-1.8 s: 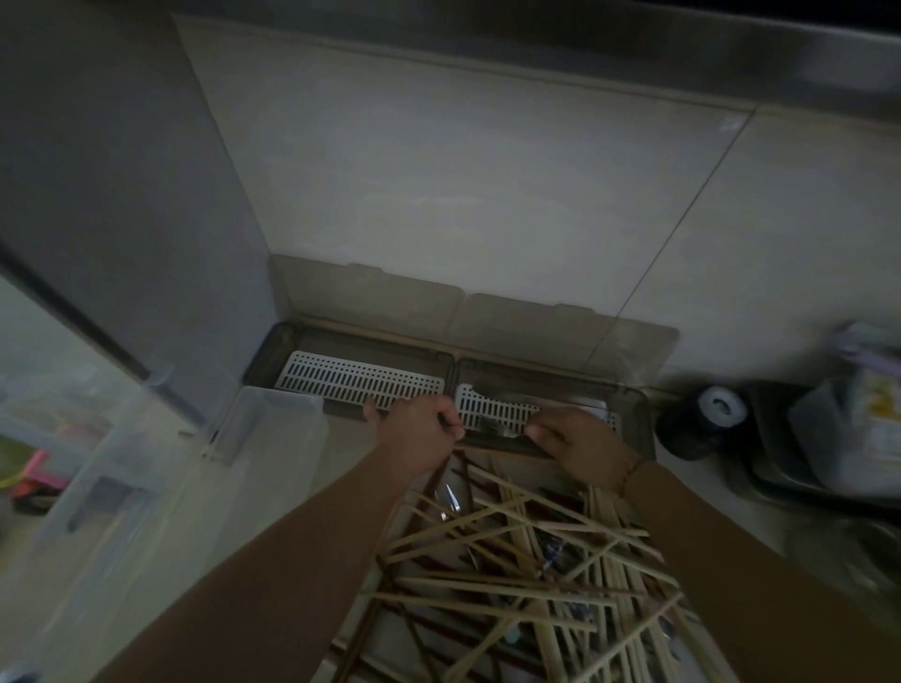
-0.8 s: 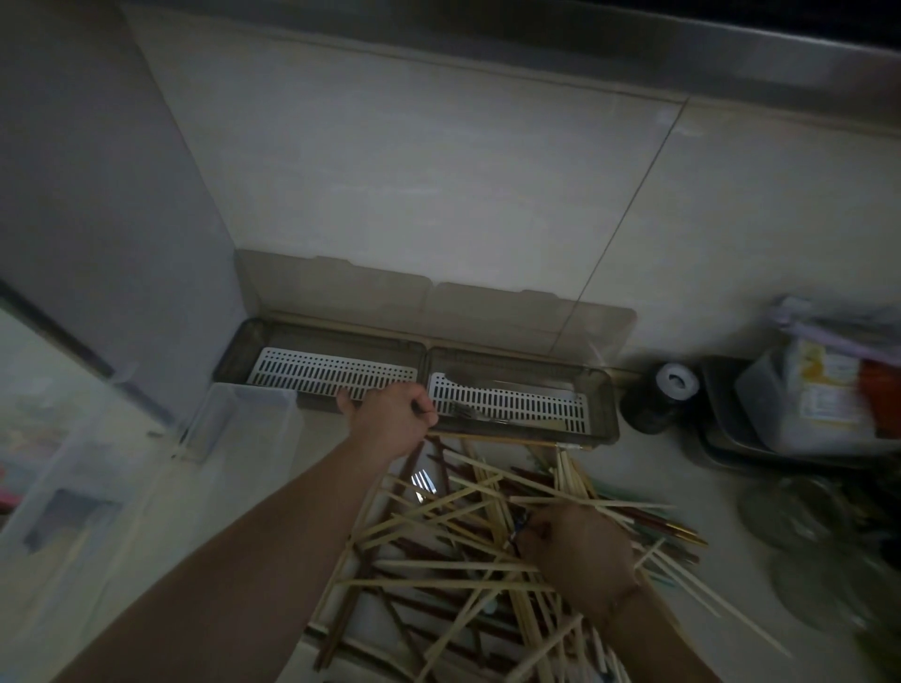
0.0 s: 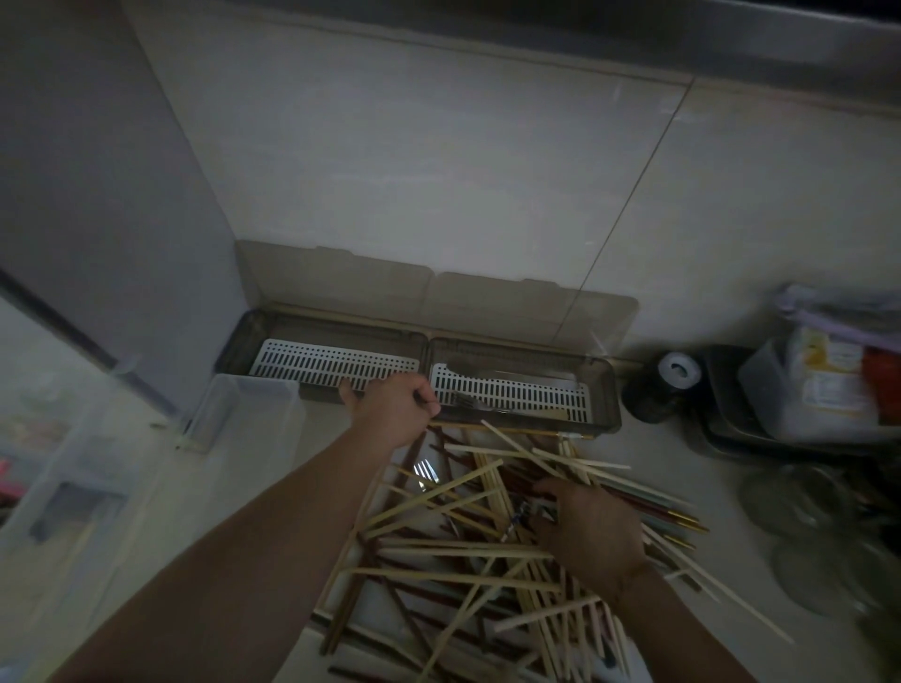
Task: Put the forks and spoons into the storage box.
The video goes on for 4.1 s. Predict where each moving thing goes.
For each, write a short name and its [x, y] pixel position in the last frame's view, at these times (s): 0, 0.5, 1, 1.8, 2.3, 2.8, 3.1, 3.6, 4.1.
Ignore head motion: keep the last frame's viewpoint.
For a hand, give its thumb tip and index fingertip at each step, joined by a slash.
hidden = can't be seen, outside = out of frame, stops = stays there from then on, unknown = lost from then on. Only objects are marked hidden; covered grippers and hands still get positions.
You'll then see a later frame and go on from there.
pile of chopsticks: [486, 552] [486, 552] [486, 552] [486, 552] [486, 552] [516, 562] [510, 570] stops
pink-handled fork: [539, 513] [536, 513] [525, 477] [491, 389] [521, 403] stops
left hand: [435, 398]/[430, 404] [435, 399]/[429, 402] [438, 398]/[431, 403] [435, 400]/[429, 403] [434, 401]/[436, 398] [537, 545]/[536, 519] [527, 576]/[530, 546] [514, 584]/[520, 560] [513, 586]/[522, 546]
right hand: [525, 508]/[527, 472] [530, 487]/[525, 485] [503, 435]/[510, 445] [507, 387]/[477, 374] [611, 419]/[598, 411] [596, 575]/[590, 570] [579, 577]/[578, 567] [561, 562]/[569, 549] [552, 530]/[553, 527]

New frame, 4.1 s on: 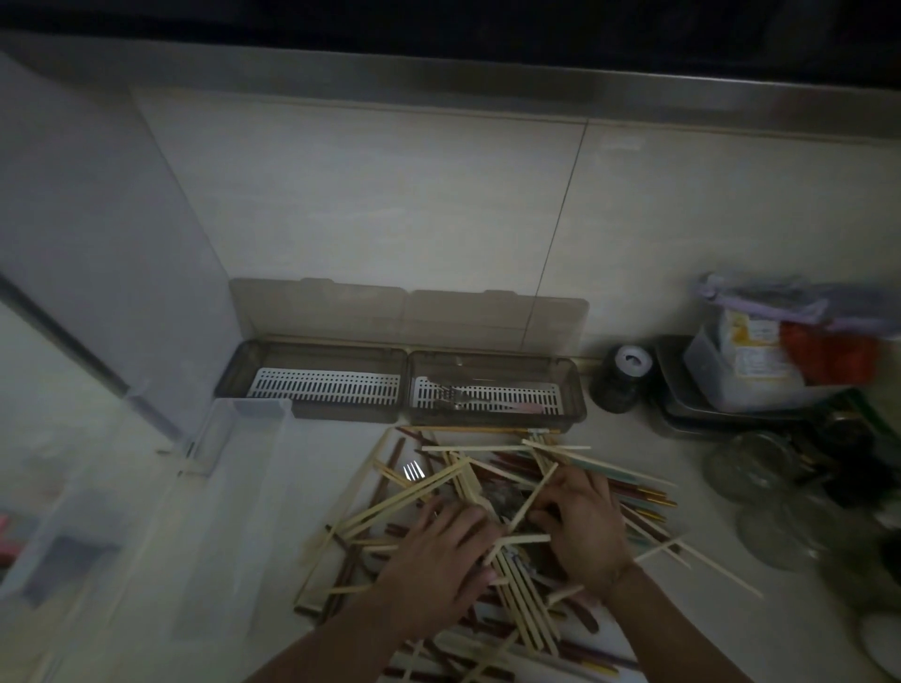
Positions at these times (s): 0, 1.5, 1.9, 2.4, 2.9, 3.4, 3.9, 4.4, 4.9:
steel fork: [521, 510] [491, 396] [483, 399] [483, 399] [483, 399] [483, 399] [483, 399] hidden hidden
small steel fork: hidden hidden hidden [525, 504] [525, 504] [494, 460] [497, 367] [488, 402] [487, 400]
left hand: [496, 561]/[503, 527] [482, 594]/[496, 537] [481, 597]/[498, 541] [478, 604]/[507, 555] [479, 606]/[507, 553] [472, 614]/[503, 555] [477, 602]/[505, 547] [477, 599]/[507, 539] [473, 605]/[505, 551]
right hand: [531, 512]/[532, 510] [504, 400]/[496, 404] [488, 487]/[499, 492] [520, 498]/[531, 483] [531, 488]/[532, 484] [479, 458]/[484, 467] [507, 369]/[498, 367] [509, 399]/[496, 405] [507, 493]/[514, 502]

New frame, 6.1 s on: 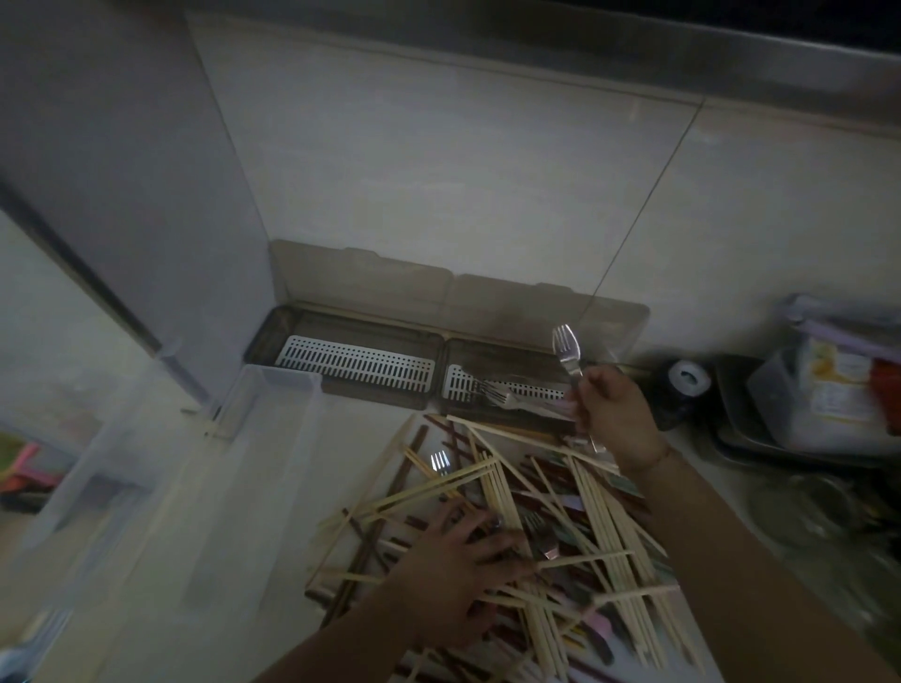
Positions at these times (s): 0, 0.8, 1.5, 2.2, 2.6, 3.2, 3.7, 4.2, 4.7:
shiny dinner fork: [579, 383] [532, 402] [522, 402] [522, 402] hidden hidden hidden hidden hidden
fork with pale green handle: [446, 476] [444, 475] [442, 474] [438, 467] [442, 415] [534, 359] [534, 396] [543, 394] [543, 394]
left hand: [491, 613]/[530, 564] [511, 599]/[527, 543] [498, 543]/[487, 504] [498, 558]/[493, 521] [500, 558]/[495, 523] [499, 560]/[497, 525] [499, 558]/[497, 524] [500, 562]/[490, 528] [503, 556]/[498, 513]
right hand: [580, 379]/[573, 390] [546, 400]/[540, 410] [447, 451]/[446, 451] [437, 430]/[432, 438] [457, 353]/[455, 358] [525, 349]/[508, 339] [550, 400]/[528, 391] [543, 495]/[536, 494] [557, 534]/[559, 532]

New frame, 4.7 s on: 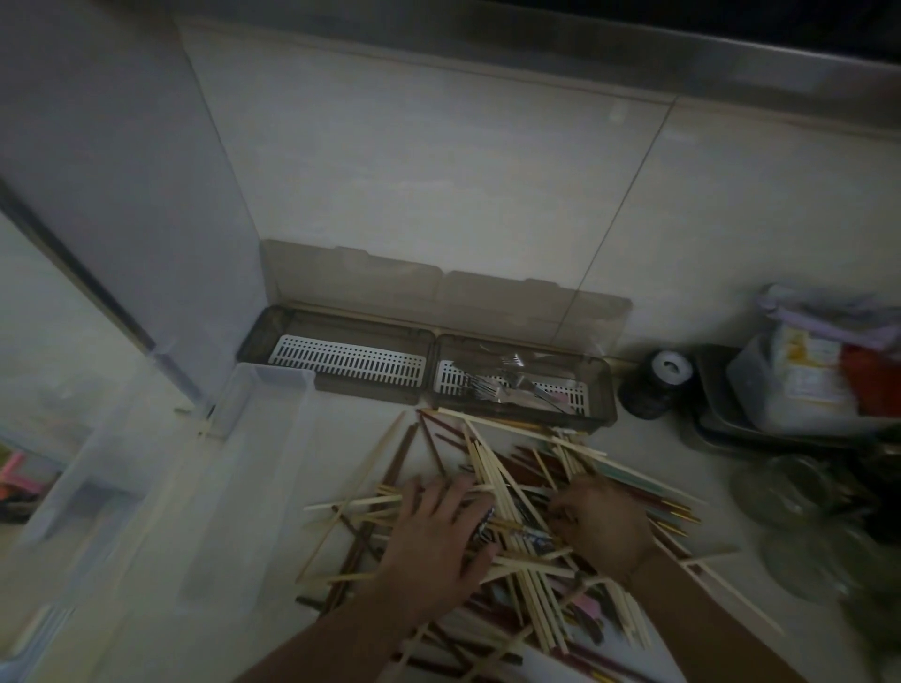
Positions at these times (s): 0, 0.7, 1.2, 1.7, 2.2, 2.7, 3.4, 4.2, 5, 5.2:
long steel fork: hidden hidden [530, 517] [527, 524] [528, 523] [547, 540] [555, 437] [516, 389] [523, 389] [523, 389]
left hand: [496, 541]/[490, 501] [523, 583]/[510, 536] [518, 581]/[503, 538] stops
right hand: [548, 521]/[550, 518] [531, 545]/[548, 546] [529, 521]/[548, 528] [521, 517]/[528, 529] [505, 511]/[528, 513] [515, 507]/[547, 522] [562, 407]/[545, 417] [522, 395]/[513, 384] [515, 497]/[517, 476] [519, 489]/[529, 479]

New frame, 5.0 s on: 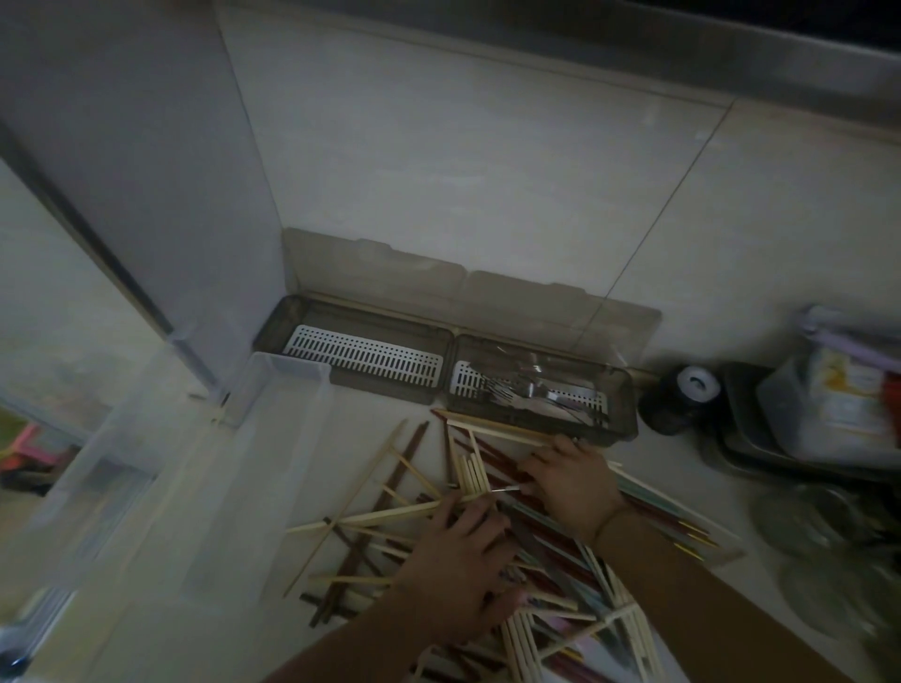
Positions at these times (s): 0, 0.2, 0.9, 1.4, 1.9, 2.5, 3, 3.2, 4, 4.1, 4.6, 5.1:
pile of chopsticks: [507, 542] [507, 542] [507, 542] [507, 542] [507, 542] [507, 542] [507, 542] [507, 542] [507, 542] [507, 542] [509, 555] [509, 563]
small fork with pale handle: [521, 487] [522, 485] [535, 456] [563, 394] [551, 397] hidden hidden hidden hidden hidden hidden hidden
steel table knife: [553, 563] [553, 563] [553, 563] [553, 563] [553, 563] [559, 574] [548, 505] [578, 402] [543, 391] [543, 391] [550, 394] [550, 394]
left hand: [526, 590]/[515, 551] [526, 591]/[516, 549] [525, 586]/[512, 548] [528, 583]/[514, 543] [528, 586]/[515, 545] [527, 585]/[510, 550] [526, 585]/[508, 551] [525, 587]/[508, 550] [527, 583]/[509, 547] [527, 585]/[509, 548] [503, 554]/[502, 524] [438, 538]/[449, 502]
right hand: [528, 507]/[531, 486] [533, 500]/[543, 490] [562, 423]/[556, 424] [574, 392]/[572, 398] [541, 468]/[538, 470] [541, 551]/[556, 546] [538, 494]/[543, 499] [582, 375]/[572, 389] [551, 393]/[537, 389] [569, 392]/[555, 387] [619, 635]/[604, 622] [564, 670]/[566, 658]

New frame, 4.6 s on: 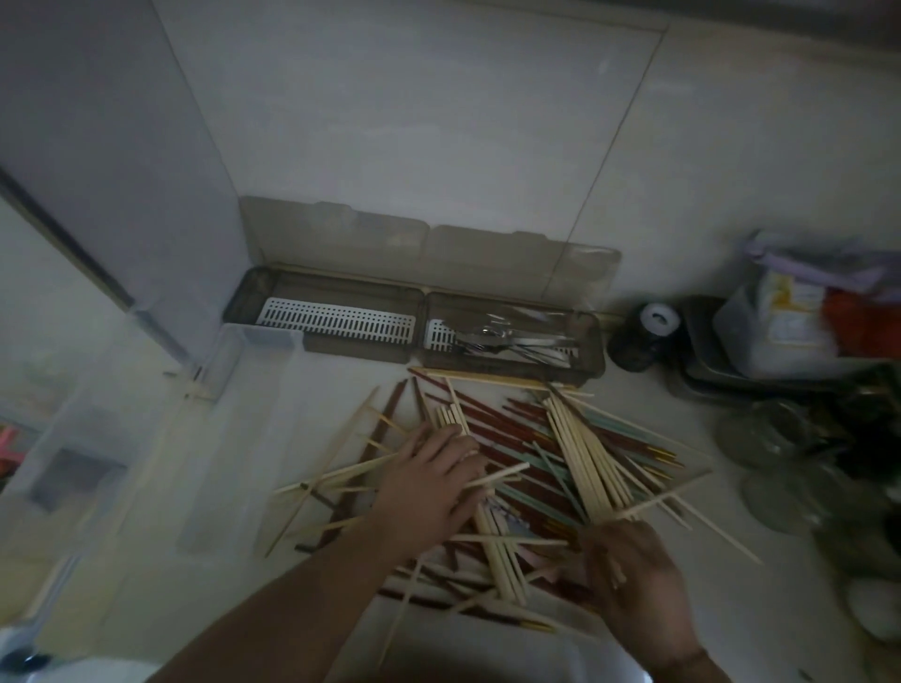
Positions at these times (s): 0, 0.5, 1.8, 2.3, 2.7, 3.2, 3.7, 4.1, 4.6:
small pink-handled utensil: hidden hidden [483, 491] [517, 470] [529, 414] [511, 341] stops
left hand: [483, 488]/[481, 463] [421, 480]/[430, 448] [439, 582]/[446, 503] [431, 566]/[438, 489] [442, 535]/[438, 465] [441, 516]/[439, 457] [441, 514]/[437, 458] [441, 515]/[434, 460] [436, 521]/[432, 466]
right hand: [592, 545]/[580, 538] [546, 583]/[547, 572] [488, 545]/[496, 534] [524, 520]/[523, 509] [528, 397]/[526, 411] [529, 342]/[512, 344] [651, 423]/[641, 420] [599, 546]/[611, 501] [618, 581]/[618, 543]

